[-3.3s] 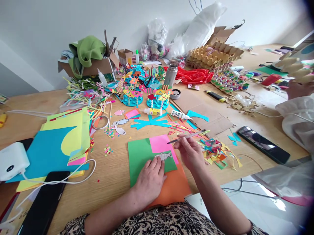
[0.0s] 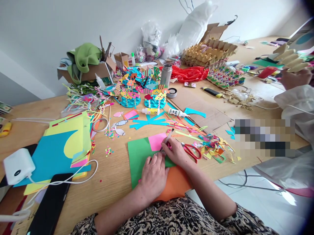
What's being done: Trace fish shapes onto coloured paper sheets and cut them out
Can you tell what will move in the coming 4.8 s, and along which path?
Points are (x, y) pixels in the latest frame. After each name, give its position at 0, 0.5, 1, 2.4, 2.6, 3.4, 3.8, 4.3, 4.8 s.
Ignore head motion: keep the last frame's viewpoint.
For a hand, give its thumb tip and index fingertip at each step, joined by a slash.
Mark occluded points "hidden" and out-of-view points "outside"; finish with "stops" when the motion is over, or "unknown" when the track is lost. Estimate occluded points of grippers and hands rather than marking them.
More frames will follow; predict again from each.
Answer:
pen with black tip: (167, 138) (169, 138) (171, 139) (176, 145) (176, 145) (178, 141) (175, 140) (174, 138) (177, 139)
right hand: (163, 144)/(163, 146) (164, 143)/(164, 145) (166, 143)/(166, 145) (169, 146)/(169, 149) (169, 147)/(169, 150) (170, 145)/(171, 148) (170, 144)/(171, 146) (170, 144)/(171, 145) (173, 143)/(174, 145)

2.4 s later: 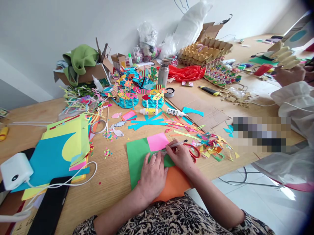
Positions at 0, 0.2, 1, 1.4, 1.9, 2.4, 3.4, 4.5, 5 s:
pen with black tip: (175, 145) (175, 145) (176, 141) (173, 139) (173, 138) (176, 139) (184, 148) (185, 149) (171, 142)
right hand: (167, 146)/(168, 149) (167, 147)/(167, 150) (169, 145)/(170, 148) (169, 144)/(170, 146) (169, 144)/(170, 145) (172, 143)/(173, 145) (175, 148)/(175, 151) (176, 150)/(176, 153) (166, 143)/(167, 146)

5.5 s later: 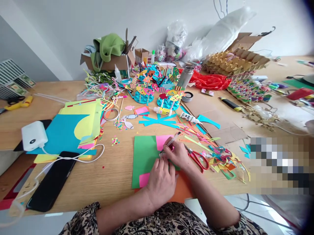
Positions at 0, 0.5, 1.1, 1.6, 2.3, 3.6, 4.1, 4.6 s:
pen with black tip: (170, 142) (168, 143) (167, 143) (167, 144) (166, 144) (180, 143) (180, 163) (180, 162)
left hand: (176, 173)/(170, 162) (176, 173)/(170, 169) (177, 175)/(170, 168) (177, 175)/(171, 167) (177, 175)/(171, 167) (177, 175)/(169, 165) (176, 172)/(170, 166) (168, 155)/(168, 156)
right hand: (165, 146)/(166, 149) (163, 147)/(164, 150) (163, 147)/(164, 150) (162, 147)/(163, 150) (161, 148)/(162, 152) (171, 145)/(169, 146) (176, 158)/(170, 154) (178, 158)/(170, 155)

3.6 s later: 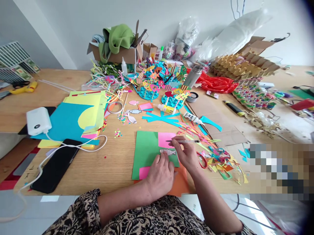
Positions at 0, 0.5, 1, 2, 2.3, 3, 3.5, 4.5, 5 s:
pen with black tip: (183, 141) (181, 160) (181, 159) (179, 161) (179, 160) (180, 161) (182, 161) (184, 163) (184, 162)
left hand: (176, 171)/(169, 161) (175, 168)/(170, 162) (169, 152)/(169, 153) (163, 151)/(170, 152) (163, 150)/(170, 152) (164, 150)/(170, 153) (161, 151)/(166, 157) (165, 152)/(167, 157) (165, 152)/(166, 156)
right hand: (174, 142)/(171, 143) (177, 155)/(171, 150) (178, 155)/(171, 151) (171, 158)/(168, 157) (170, 158)/(167, 156) (171, 158)/(169, 159) (175, 158)/(173, 160) stops

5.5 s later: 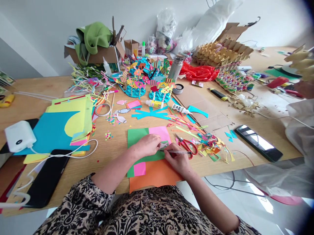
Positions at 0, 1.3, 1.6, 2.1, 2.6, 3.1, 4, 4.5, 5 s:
right hand: (165, 151)/(166, 154) (168, 151)/(167, 153) (167, 150)/(166, 152) (166, 150)/(165, 152) (167, 150)/(167, 153) (167, 150)/(167, 153) (167, 149)/(167, 151) (168, 148)/(167, 150) (171, 146)/(170, 148)

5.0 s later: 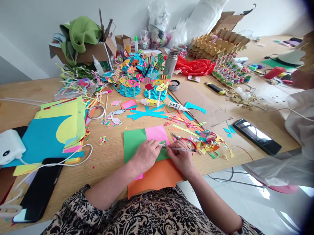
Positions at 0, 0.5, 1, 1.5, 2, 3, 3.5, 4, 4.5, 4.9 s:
pen with black tip: (180, 149) (180, 150) (182, 150) (182, 150) (184, 148) (184, 147) (184, 146) (185, 147) (184, 147) (187, 155)
right hand: (168, 147)/(168, 149) (169, 147)/(169, 149) (171, 147)/(171, 151) (172, 146)/(172, 151) (172, 146)/(173, 149) (172, 145)/(173, 149) (172, 145)/(172, 148) (173, 144)/(173, 148) (173, 145)/(173, 148) (174, 145)/(170, 141)

